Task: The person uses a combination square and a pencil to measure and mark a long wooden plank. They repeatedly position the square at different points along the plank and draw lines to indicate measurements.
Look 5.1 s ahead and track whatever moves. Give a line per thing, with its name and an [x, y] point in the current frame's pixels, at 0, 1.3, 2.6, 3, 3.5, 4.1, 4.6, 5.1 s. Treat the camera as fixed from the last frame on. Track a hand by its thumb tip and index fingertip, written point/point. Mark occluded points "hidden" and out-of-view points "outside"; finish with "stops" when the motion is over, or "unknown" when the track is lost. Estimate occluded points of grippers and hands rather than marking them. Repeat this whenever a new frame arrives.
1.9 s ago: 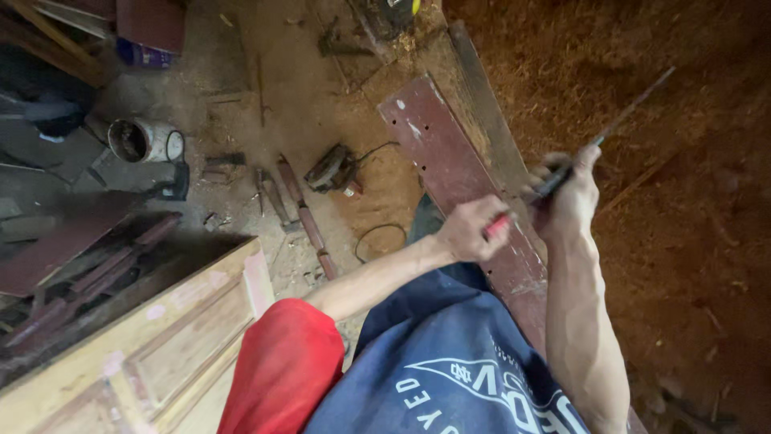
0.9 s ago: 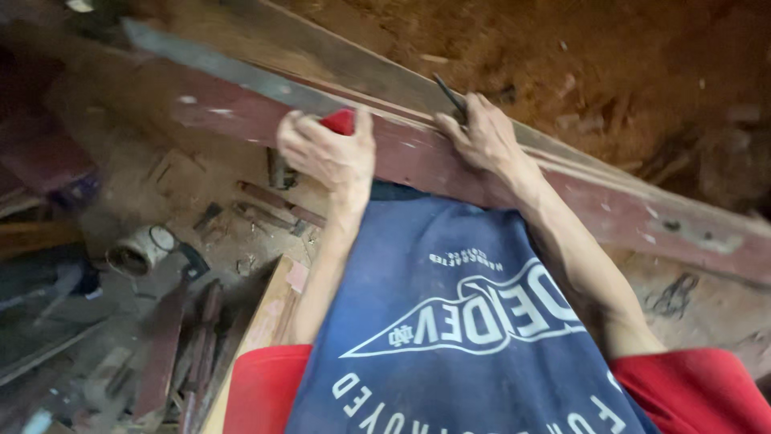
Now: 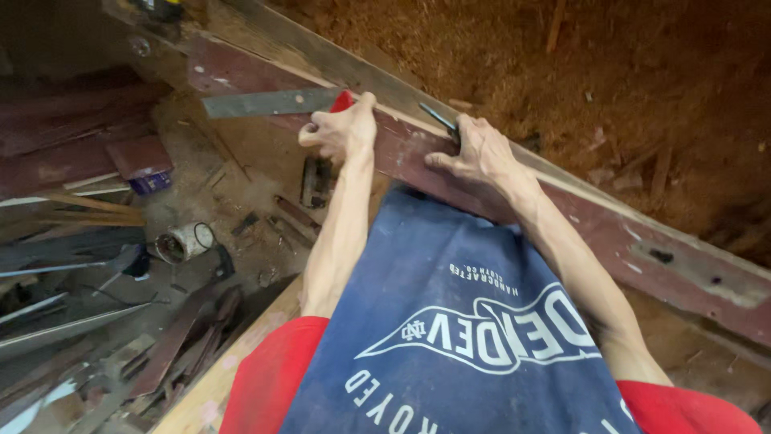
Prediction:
steel square with red handle: [289, 102] [197, 83] [196, 16] [196, 21] [202, 24] outside outside [250, 36]
black pencil: [441, 121] [297, 83] [252, 52] [260, 57] [263, 61] [161, 11] [141, 24] [210, 7]
long maroon wooden plank: [506, 193] [360, 162] [291, 127] [292, 128] [286, 131] [240, 128] stops
left hand: [368, 97]/[323, 121] [230, 122]/[236, 116] [203, 72]/[227, 85] [205, 77]/[222, 87] [209, 79]/[231, 91] [212, 80]/[226, 93] [213, 81]/[226, 93] [231, 83]/[238, 93]
right hand: [428, 161]/[458, 125] [296, 116]/[312, 102] [246, 69]/[265, 71] [257, 87]/[269, 73] [260, 85]/[275, 77] [156, 31]/[173, 36] [138, 45]/[158, 43] [281, 22]/[270, 58]

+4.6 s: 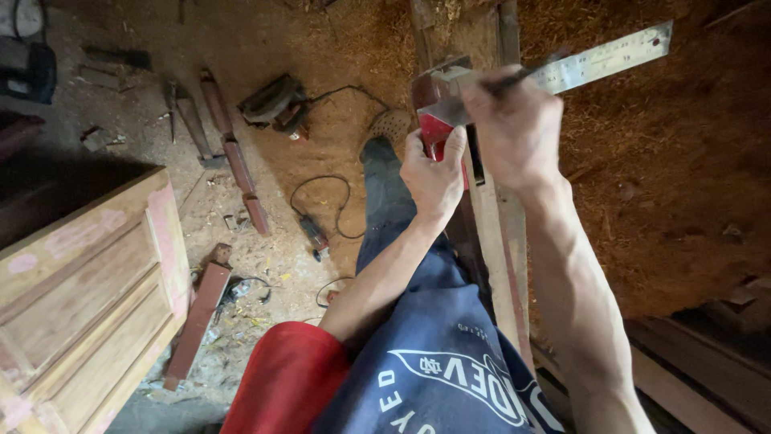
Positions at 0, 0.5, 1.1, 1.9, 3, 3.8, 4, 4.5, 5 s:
steel square with red handle: [557, 75] [536, 153] [559, 168] [553, 271] [562, 313] [541, 306] [558, 327] [565, 401] [556, 389]
black pencil: [516, 77] [564, 132] [607, 179] [544, 292] hidden hidden hidden [552, 404] [557, 384]
long maroon wooden plank: [492, 259] [492, 259] [510, 289] [532, 309] [518, 349] [525, 386] [528, 397] [534, 413] [526, 392]
left hand: [459, 130]/[442, 131] [498, 183]/[477, 175] [495, 203]/[511, 188] [514, 265]/[528, 244] [482, 288]/[550, 293] [473, 293]/[533, 297] [490, 312]/[538, 298] [521, 395]/[539, 360] [522, 395]/[531, 355]
right hand: [491, 89]/[494, 91] [556, 162]/[516, 165] [567, 162]/[565, 178] [499, 310]/[541, 305] [540, 312]/[540, 319] [519, 308]/[519, 315] [543, 331]/[549, 335] [549, 408]/[552, 407] [546, 394]/[536, 394]

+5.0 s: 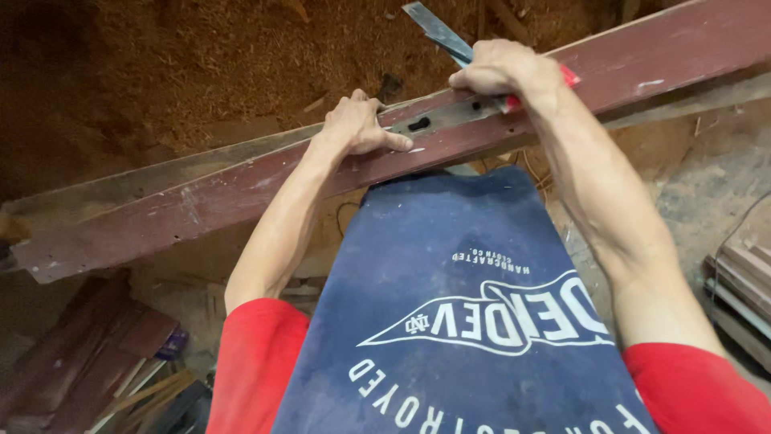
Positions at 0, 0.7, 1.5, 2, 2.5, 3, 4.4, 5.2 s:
steel square with red handle: [460, 51] [472, 53] [700, 146] [673, 135] [638, 163] [641, 179] [676, 125] [651, 103]
black pencil: [448, 49] [464, 57] [696, 148] [680, 134] [651, 161] [654, 178] [667, 139] [647, 117]
long maroon wooden plank: [416, 135] [422, 136] [494, 149] [485, 162] [498, 157] [522, 152] [648, 97] [750, 89]
left hand: [408, 150]/[376, 112] [395, 171]/[380, 120] [397, 185]/[392, 159] [380, 193]/[391, 172] [430, 218]/[412, 173] [496, 185]/[468, 112] [587, 160]/[646, 84] [603, 141]/[643, 90]
right hand: [455, 81]/[482, 81] [459, 96]/[498, 75] [664, 131]/[647, 139] [624, 110]/[642, 130] [613, 137]/[626, 149] [609, 157]/[623, 150] [646, 130]/[630, 142] [625, 121]/[621, 126]

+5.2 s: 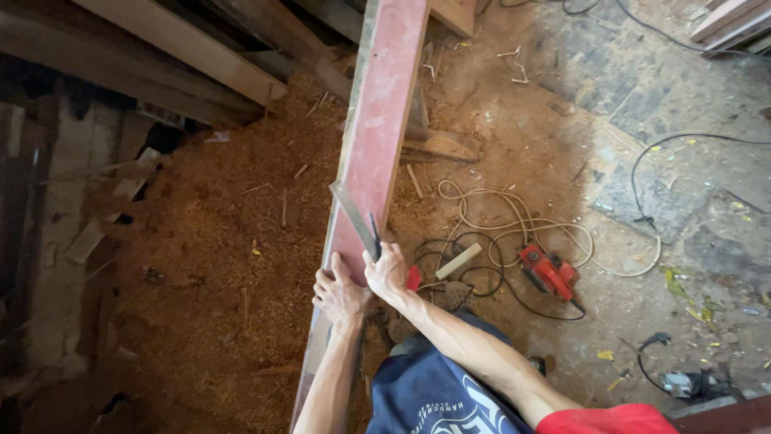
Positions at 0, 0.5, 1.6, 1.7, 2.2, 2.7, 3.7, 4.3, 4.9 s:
steel square with red handle: [364, 231] [416, 199] [413, 10] [408, 19] [402, 24] outside outside outside outside
black pencil: [375, 233] [417, 195] [422, 19] [417, 22] [413, 24] outside outside outside outside
long maroon wooden plank: [367, 181] [372, 170] [408, 24] [408, 29] [403, 24] [381, 64] [385, 73] [386, 82] [386, 82]
left hand: [368, 275]/[334, 254] [377, 286]/[333, 254] [424, 50]/[380, 7] [422, 49]/[381, 6] [424, 44]/[384, 8] [426, 47]/[382, 7] [426, 54]/[381, 18] [428, 59]/[385, 29] outside
right hand: [366, 253]/[378, 248] [411, 211]/[411, 226] [416, 28]/[422, 34] [413, 31]/[423, 35] [421, 35]/[430, 34] outside outside/[440, 1] outside outside

